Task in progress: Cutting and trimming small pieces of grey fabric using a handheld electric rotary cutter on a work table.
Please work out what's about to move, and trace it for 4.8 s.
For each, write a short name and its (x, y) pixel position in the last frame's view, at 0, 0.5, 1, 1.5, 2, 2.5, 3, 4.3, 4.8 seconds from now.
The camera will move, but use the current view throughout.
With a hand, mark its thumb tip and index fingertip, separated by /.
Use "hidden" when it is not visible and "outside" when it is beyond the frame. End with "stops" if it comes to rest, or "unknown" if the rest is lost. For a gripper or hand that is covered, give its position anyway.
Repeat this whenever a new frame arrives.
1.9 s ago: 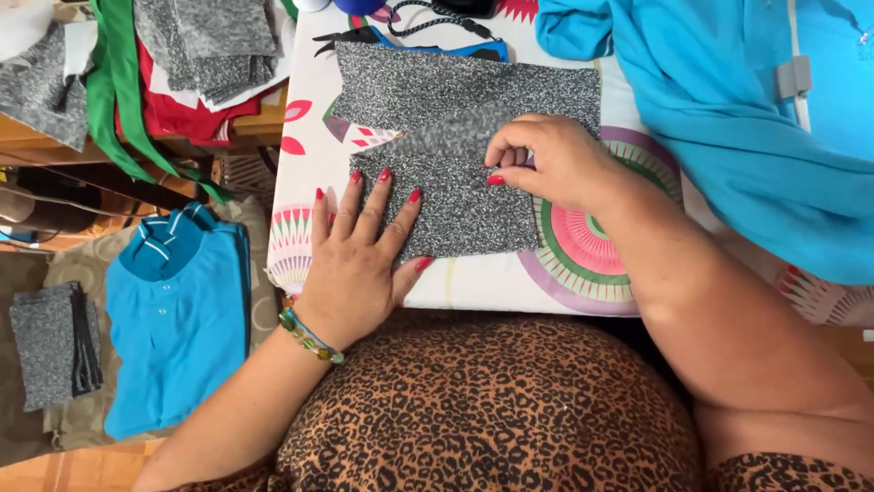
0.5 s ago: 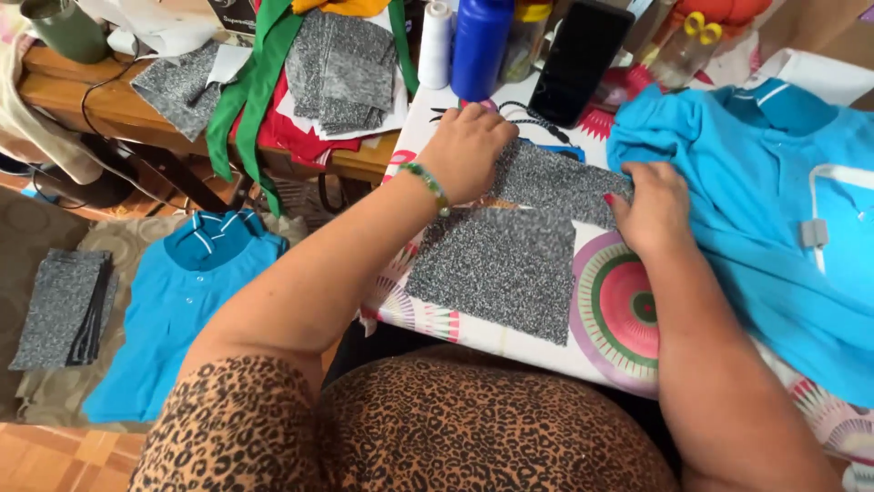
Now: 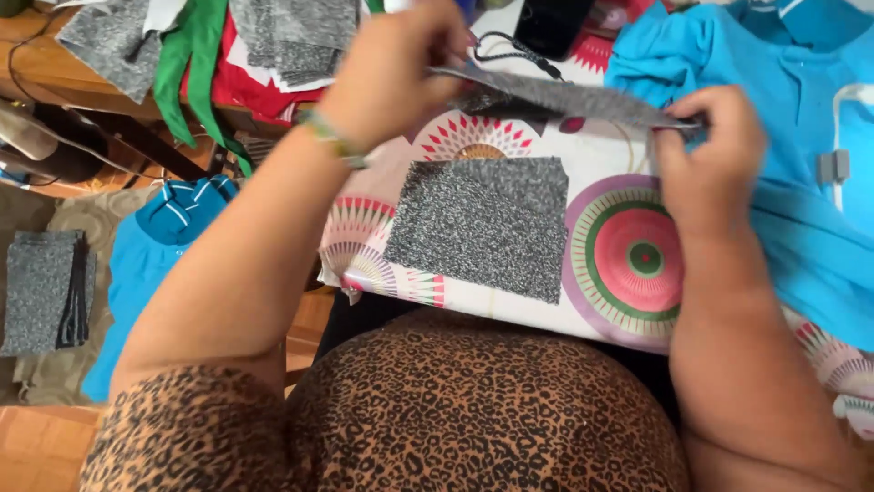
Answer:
long grey fabric strip: (567, 98) (444, 242) (457, 245) (471, 247) (471, 250) (466, 253) (461, 250) (443, 234) (440, 234)
left hand: (443, 82)/(457, 64) (345, 175)/(338, 170) (352, 188)/(346, 187) (357, 193)/(349, 188) (365, 196)/(339, 165) (472, 336)/(487, 254) (475, 334)/(489, 253) (476, 330)/(506, 260) (468, 361)/(505, 278)
right hand: (667, 135)/(674, 119) (576, 265)/(600, 232) (568, 251)/(586, 215) (572, 259)/(582, 224) (565, 264)/(577, 227) (564, 262)/(577, 226) (567, 258)/(582, 225) (572, 254)/(567, 225) (507, 129)/(519, 80)

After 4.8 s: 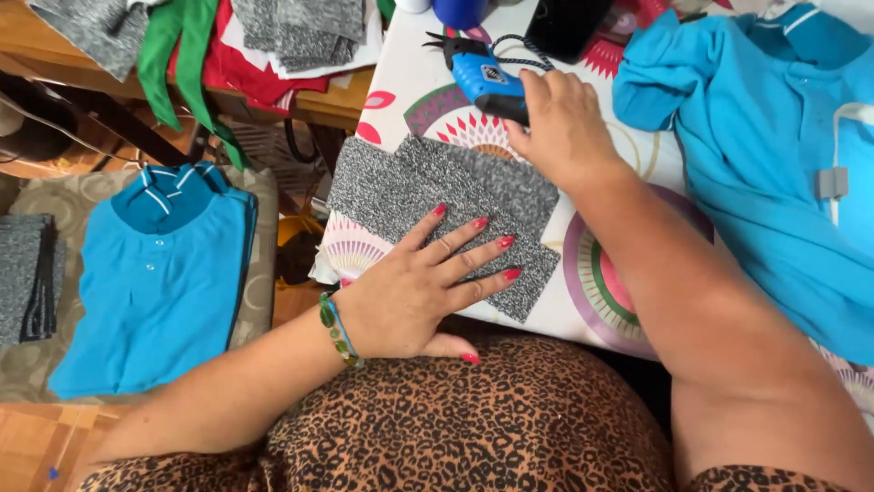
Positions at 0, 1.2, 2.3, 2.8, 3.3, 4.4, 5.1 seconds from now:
blue and black electric cutter: (498, 87) (641, 282) (627, 278) (625, 273) (620, 271) (611, 267) (600, 261)
left hand: (475, 360)/(512, 277) (469, 341)/(487, 287) (492, 365)/(518, 278) (491, 366)/(516, 279) (491, 369)/(516, 280) stops
right hand: (512, 124)/(527, 75) (678, 330)/(663, 276) (663, 329)/(660, 267) (661, 324)/(654, 265) (658, 320)/(645, 261) (648, 315)/(633, 252) (636, 309)/(618, 247)

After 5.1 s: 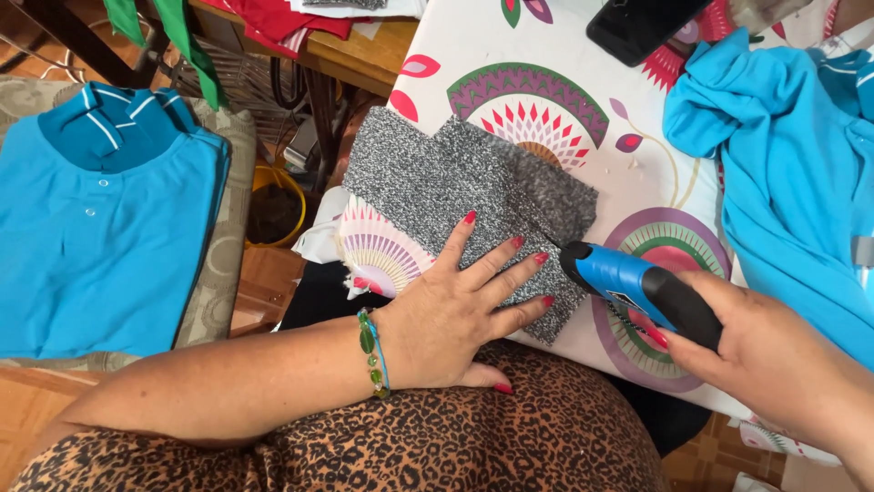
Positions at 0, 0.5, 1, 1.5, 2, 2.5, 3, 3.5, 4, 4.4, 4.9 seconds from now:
blue and black electric cutter: (639, 290) (631, 286) (632, 281) (625, 275) (621, 269) (611, 257) (595, 244) (580, 226) (566, 211) (554, 198) (543, 189)
left hand: (506, 393)/(550, 300) (506, 393)/(550, 302) (508, 393)/(549, 297) (505, 385)/(523, 278) stops
right hand: (667, 345)/(654, 275) (647, 337)/(642, 272) (648, 335)/(646, 265) (641, 330)/(640, 265) (637, 326)/(635, 274) (626, 315)/(623, 263) (601, 298)/(608, 271) (583, 279)/(598, 238) (568, 262)/(575, 221) (556, 251)/(565, 208) (542, 238)/(558, 211)

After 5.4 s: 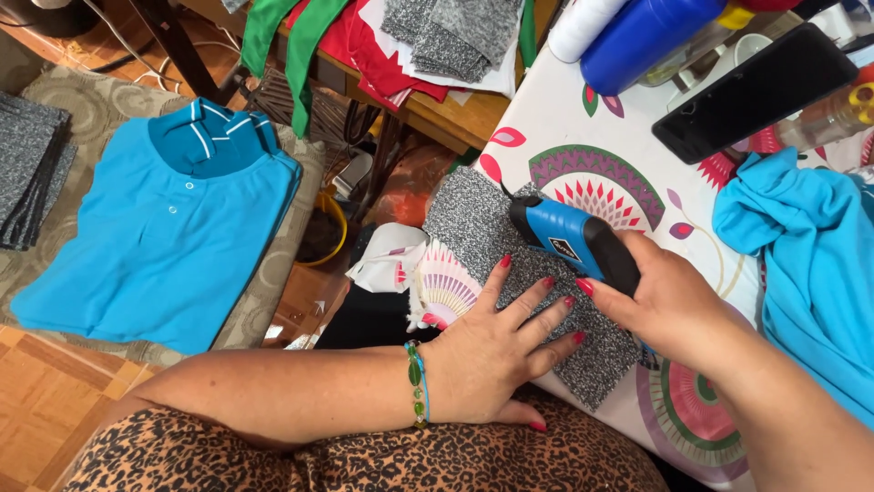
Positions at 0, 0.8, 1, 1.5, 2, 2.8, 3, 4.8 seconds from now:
long grey fabric strip: (523, 277) (523, 277) (523, 277) (523, 277) (523, 277) (519, 269) (534, 278) (590, 217)
blue and black electric cutter: (574, 239) (716, 144) (658, 166) (644, 186) stops
small grey fabric scrap: hidden (598, 247) (594, 214) hidden hidden hidden hidden hidden
left hand: (545, 429)/(579, 337) (559, 222)/(537, 178) (547, 159)/(550, 137) (342, 278)/(339, 257) (344, 243)/(317, 231) (461, 218)/(454, 183) (500, 229)/(503, 197) (198, 239)/(191, 226)
right hand: (588, 287)/(600, 254) (731, 200)/(781, 146) (670, 214)/(718, 168) (588, 276)/(590, 238) (561, 300)/(558, 269) (588, 287)/(594, 274) (593, 289)/(604, 252) unknown

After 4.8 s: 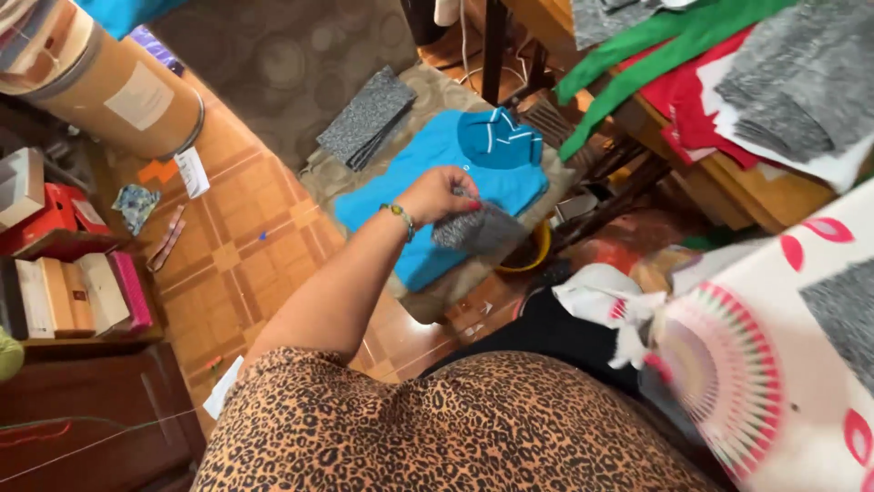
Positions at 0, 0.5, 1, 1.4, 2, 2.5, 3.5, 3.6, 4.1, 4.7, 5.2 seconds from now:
grey fabric rectangle: (478, 230) (378, 106) (371, 110) stops
short grey fabric piece: hidden hidden hidden (816, 71) (837, 61) outside (831, 411) (819, 403) (830, 416) (821, 415) (821, 415)
left hand: (479, 205)/(478, 194) (348, 108)/(320, 101) (557, 45)/(561, 41) outside (858, 68)/(867, 44) outside (839, 362)/(817, 346) (820, 362)/(793, 335) (824, 373)/(810, 347) (821, 134)/(852, 88) (833, 25)/(798, 55)

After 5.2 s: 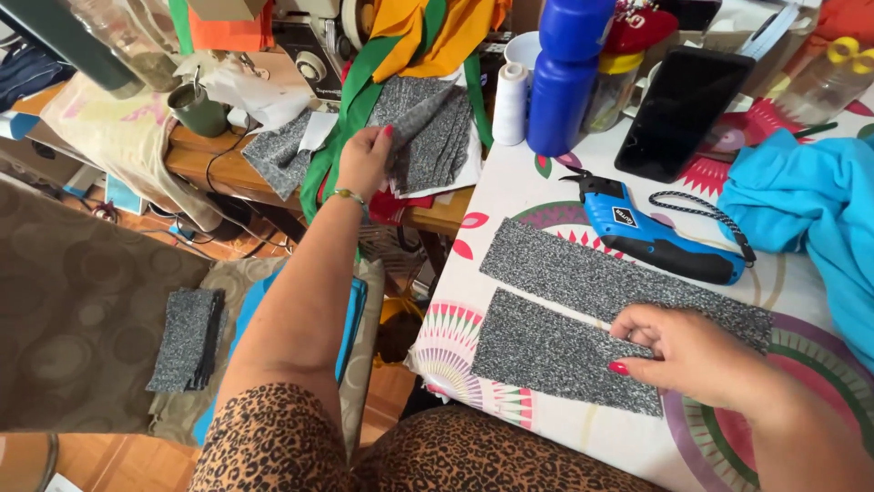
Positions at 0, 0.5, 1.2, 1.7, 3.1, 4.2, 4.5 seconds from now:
short grey fabric piece: (563, 353) (588, 363) (421, 134) stops
wide grey fabric pieces: (280, 154) (280, 154) (278, 149) (268, 116) (511, 414) (579, 370) (587, 387)
left hand: (388, 129)/(389, 152) (582, 412)/(607, 327) (295, 135)/(281, 129) (218, 65)/(220, 75) (392, 348)/(422, 299) (552, 444)/(557, 391) (566, 456)/(570, 386)
right hand: (623, 368)/(613, 342) (640, 364)/(620, 347) (661, 345)/(642, 313) (623, 352)/(615, 320) (594, 435)/(614, 363) (684, 404)/(698, 343) (683, 400)/(685, 346)

